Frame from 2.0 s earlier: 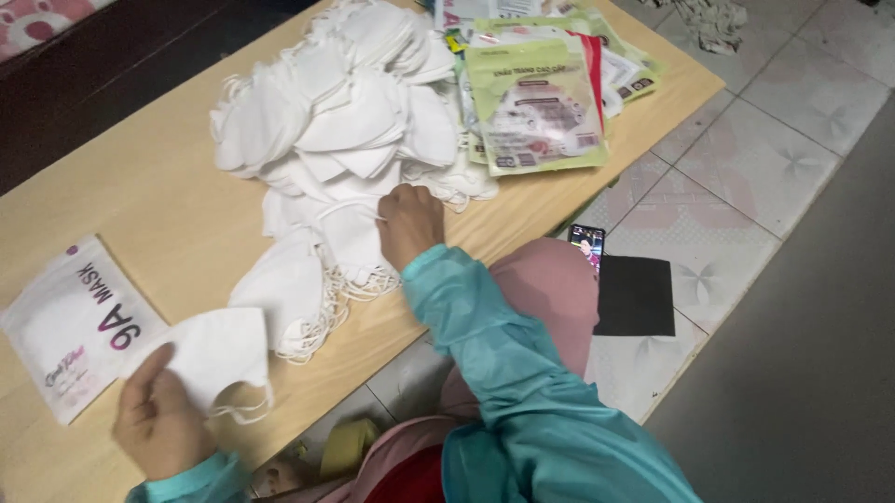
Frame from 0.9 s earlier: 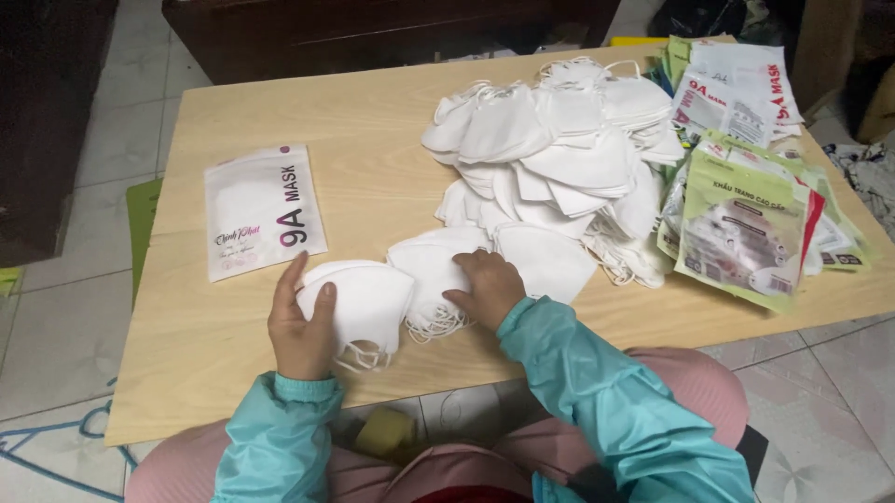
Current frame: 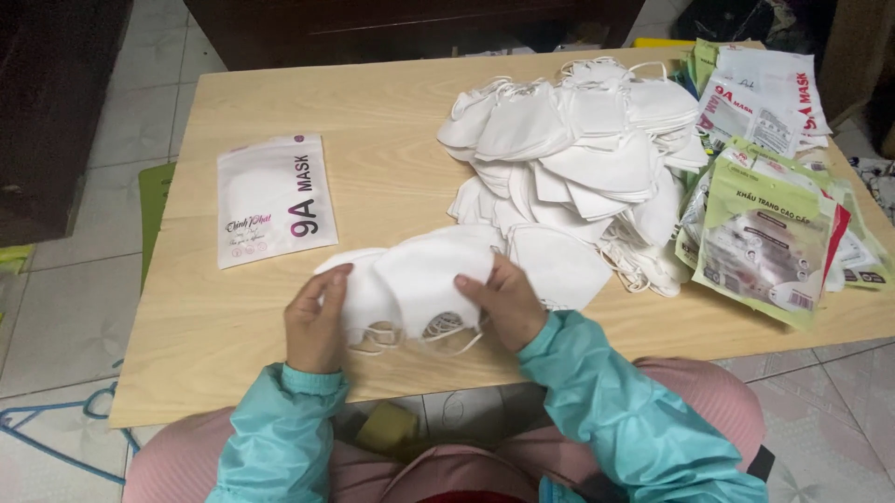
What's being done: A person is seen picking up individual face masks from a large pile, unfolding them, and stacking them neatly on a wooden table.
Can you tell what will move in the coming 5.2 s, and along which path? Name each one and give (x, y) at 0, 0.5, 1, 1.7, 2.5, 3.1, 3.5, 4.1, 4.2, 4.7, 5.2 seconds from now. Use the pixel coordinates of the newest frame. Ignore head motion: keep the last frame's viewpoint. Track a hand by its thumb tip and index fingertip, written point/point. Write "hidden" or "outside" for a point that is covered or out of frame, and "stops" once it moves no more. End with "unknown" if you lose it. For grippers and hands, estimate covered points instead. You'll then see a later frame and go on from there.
stack of white face masks: (358, 295) (374, 301) (351, 286) (397, 302) (365, 299) (359, 296) (358, 296) (343, 289) (350, 294) (379, 311) (362, 301)
white folded face mask: (438, 279) (374, 298) hidden hidden hidden hidden hidden hidden hidden hidden hidden
white folded face mask: hidden (442, 263) (442, 268) (404, 297) hidden hidden hidden hidden hidden hidden hidden
white folded face mask: hidden hidden hidden (445, 263) (445, 263) (445, 263) (442, 267) (441, 269) (427, 290) (380, 309) hidden
left hand: (338, 276)/(348, 265) (352, 285)/(323, 251) (324, 286)/(333, 268) (375, 293)/(373, 280) (343, 287)/(349, 275) (334, 287)/(340, 273) (334, 286)/(340, 274) (320, 279)/(324, 267) (332, 278)/(335, 270) (363, 296)/(361, 280) (338, 290)/(351, 277)
right hand: (458, 283)/(463, 262) (462, 265)/(469, 239) (477, 249)/(480, 240) (445, 283)/(440, 277) (477, 268)/(477, 263) (466, 281)/(471, 258) (461, 284)/(468, 263) (469, 277)/(472, 262) (459, 295)/(460, 276) (456, 281)/(460, 257) (468, 281)/(474, 267)

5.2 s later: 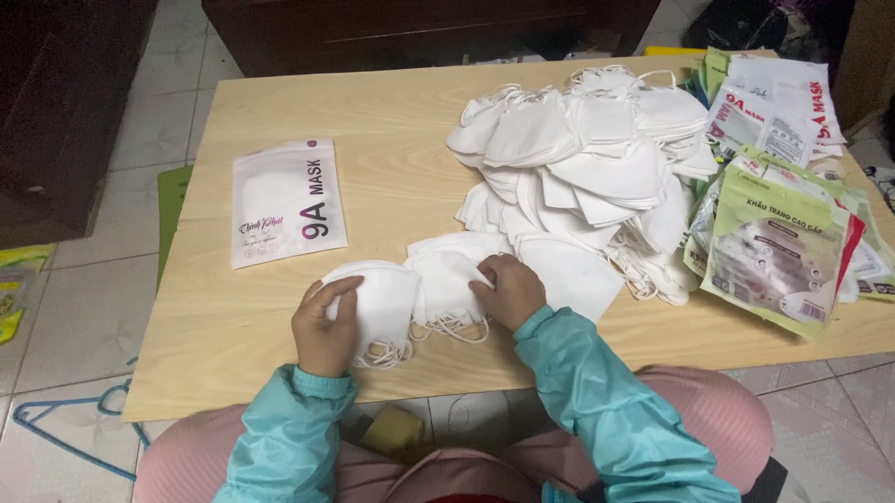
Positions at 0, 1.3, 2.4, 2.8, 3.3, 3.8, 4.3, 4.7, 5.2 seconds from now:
stack of white face masks: (373, 303) (365, 301) (378, 309) (364, 301) (394, 313) (377, 304) (368, 298) (396, 320) (364, 299)
white folded face mask: (452, 271) (450, 273) (378, 305) hidden hidden hidden hidden hidden hidden
white folded face mask: hidden hidden (447, 267) (452, 242) (398, 300) hidden hidden hidden hidden
white folded face mask: hidden hidden hidden hidden hidden (456, 267) (470, 247) (398, 307) hidden
left hand: (349, 292)/(363, 279) (340, 291)/(352, 281) (349, 291)/(357, 274) (332, 289)/(344, 275) (368, 291)/(367, 282) (348, 289)/(356, 274) (337, 288)/(345, 273) (387, 297)/(380, 289) (329, 287)/(320, 258)
right hand: (477, 286)/(483, 272) (472, 276)/(479, 260) (467, 279)/(482, 240) (481, 247)/(484, 244) (434, 300)/(434, 298) (477, 279)/(499, 238) (487, 257)/(496, 235) (432, 312)/(431, 288) (465, 294)/(467, 270)

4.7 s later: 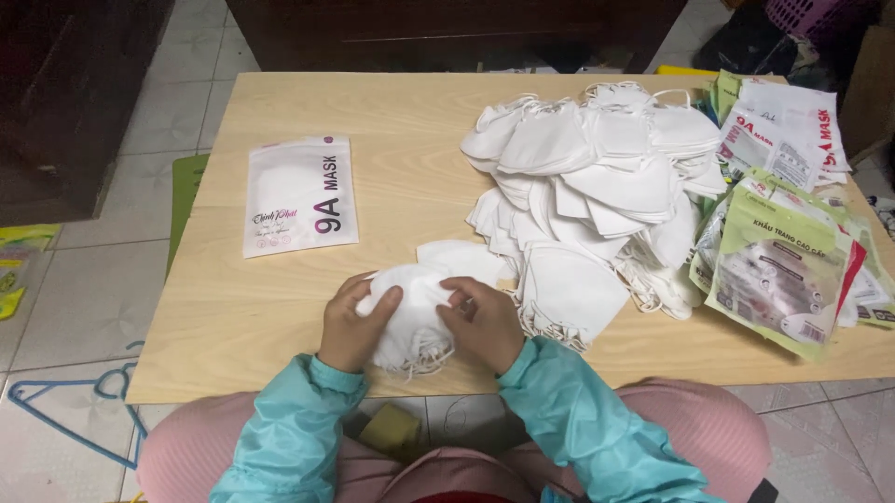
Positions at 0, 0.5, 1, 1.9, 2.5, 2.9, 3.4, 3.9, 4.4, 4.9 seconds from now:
stack of white face masks: (407, 316) (378, 293) (376, 294) (375, 291) (387, 300) (378, 292) (375, 291) (388, 300) (383, 296) (386, 303)
white folded face mask: (460, 260) (460, 260) (460, 260) (452, 260) (393, 287) hidden hidden hidden hidden hidden
white folded face mask: hidden hidden hidden hidden (460, 267) (460, 267) (454, 258) (392, 289) hidden hidden
white folded face mask: hidden hidden hidden hidden hidden hidden hidden (457, 262) (458, 269) (416, 278)
left hand: (400, 293)/(393, 285) (345, 279)/(338, 250) (347, 282)/(358, 269) (342, 280)/(352, 266) (360, 282)/(360, 275) (341, 279)/(348, 262) (345, 273)/(352, 266) (358, 280)/(358, 271) (349, 278)/(358, 266) (360, 275)/(361, 272)
right hand: (442, 311)/(443, 287) (475, 295)/(478, 272) (480, 289)/(476, 284) (481, 279)/(482, 271) (464, 294)/(461, 287) (482, 290)/(482, 282) (484, 278)/(482, 271) (465, 288)/(462, 277) (479, 291)/(477, 285) (458, 295)/(454, 287)

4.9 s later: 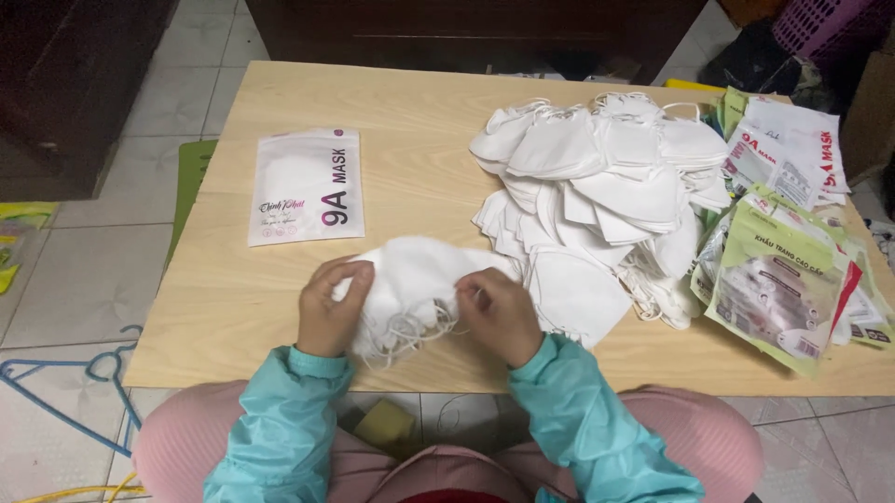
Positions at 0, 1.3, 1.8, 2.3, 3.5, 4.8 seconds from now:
stack of white face masks: (393, 300) (415, 299) (428, 289) (434, 287) (430, 296) (434, 302)
white folded face mask: hidden (460, 254) (435, 273) hidden hidden hidden
white folded face mask: hidden hidden (567, 288) (567, 288) (567, 288) (442, 304)
left hand: (368, 271)/(369, 268) (396, 267)/(393, 261) (403, 268)/(404, 258) (410, 265)/(405, 260) (406, 284)/(391, 238) (398, 280)/(410, 277)
right hand: (464, 295)/(460, 287) (485, 280)/(484, 268) (487, 292)/(487, 282) (598, 300)/(626, 280) (572, 288)/(607, 265) (499, 296)/(500, 280)

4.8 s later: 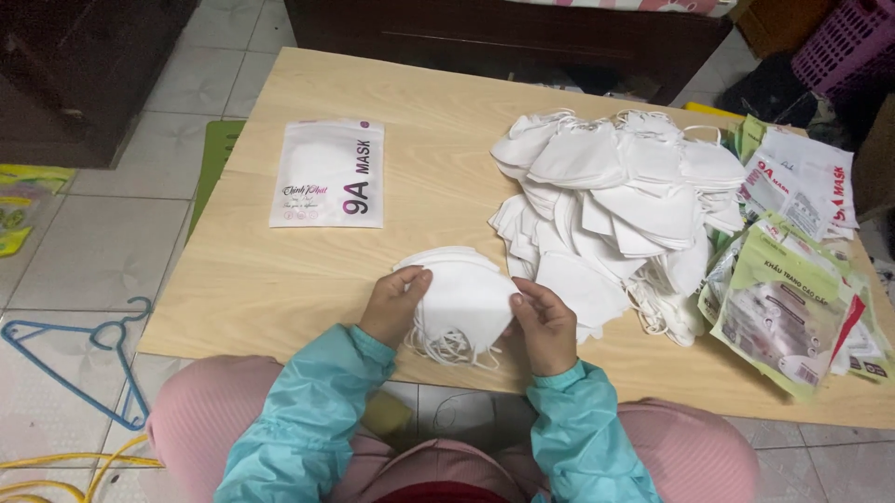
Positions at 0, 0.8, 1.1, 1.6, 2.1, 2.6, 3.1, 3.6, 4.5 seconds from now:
stack of white face masks: (450, 299) (449, 299) (444, 295) (451, 299) (441, 293) (441, 294) (446, 298) (443, 292) (436, 287)
white folded face mask: hidden (577, 289) (543, 268) (458, 298) hidden hidden hidden hidden hidden
white folded face mask: hidden hidden hidden (571, 290) (571, 290) (543, 278) (456, 307) hidden hidden
white folded face mask: hidden hidden hidden hidden hidden hidden (572, 291) (572, 291) (461, 311)
left hand: (418, 274)/(429, 273) (416, 274)/(431, 280) (411, 265)/(419, 262) (432, 276)/(432, 264) (415, 272)/(409, 232) (417, 271)/(426, 261) (429, 277)/(431, 273) (412, 264)/(416, 261) (446, 288)/(437, 250)
right hand: (516, 299)/(517, 283) (512, 306)/(514, 296) (590, 287)/(597, 284) (504, 303)/(507, 299) (574, 301)/(605, 286) (583, 287)/(588, 284) (500, 299)/(502, 289) (591, 296)/(608, 288) (502, 294)/(504, 289)

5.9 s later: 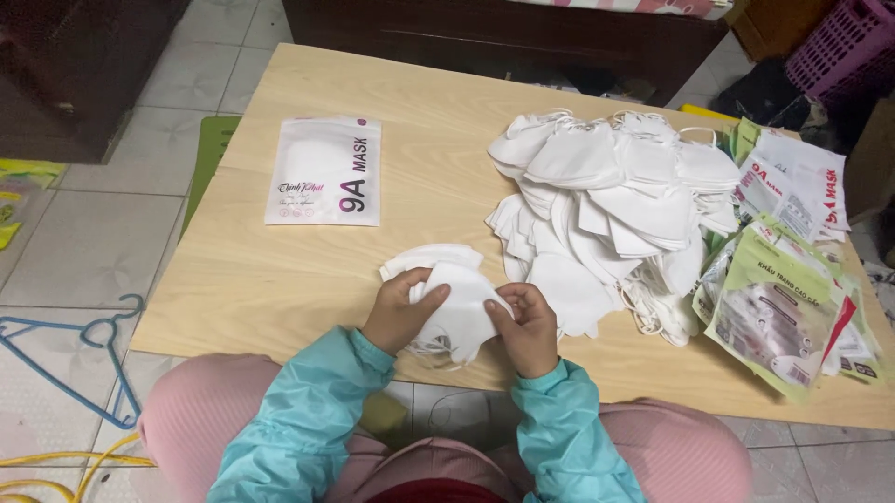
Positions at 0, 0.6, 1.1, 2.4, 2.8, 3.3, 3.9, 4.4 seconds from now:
stack of white face masks: (434, 289) (441, 290) (438, 293) (443, 299) (434, 297) (448, 297) (447, 297) (458, 279)
white folded face mask: (459, 306) (442, 280) hidden hidden hidden hidden hidden hidden
white folded face mask: (571, 289) (571, 289) (549, 288) (462, 296) (472, 294) (457, 289) hidden hidden
left hand: (448, 287)/(446, 279) (413, 270)/(413, 239) (414, 279)/(427, 266) (425, 277)/(427, 276) (408, 267)/(418, 267) (405, 257)/(423, 267) (356, 246)/(371, 237) (334, 241)/(342, 231)
right hand: (488, 303)/(499, 293) (578, 298)/(597, 291) (588, 288)/(594, 282) (498, 297)/(513, 284) (514, 296)/(527, 286) (503, 293)/(511, 285) (477, 289)/(508, 267) (454, 281)/(504, 240)

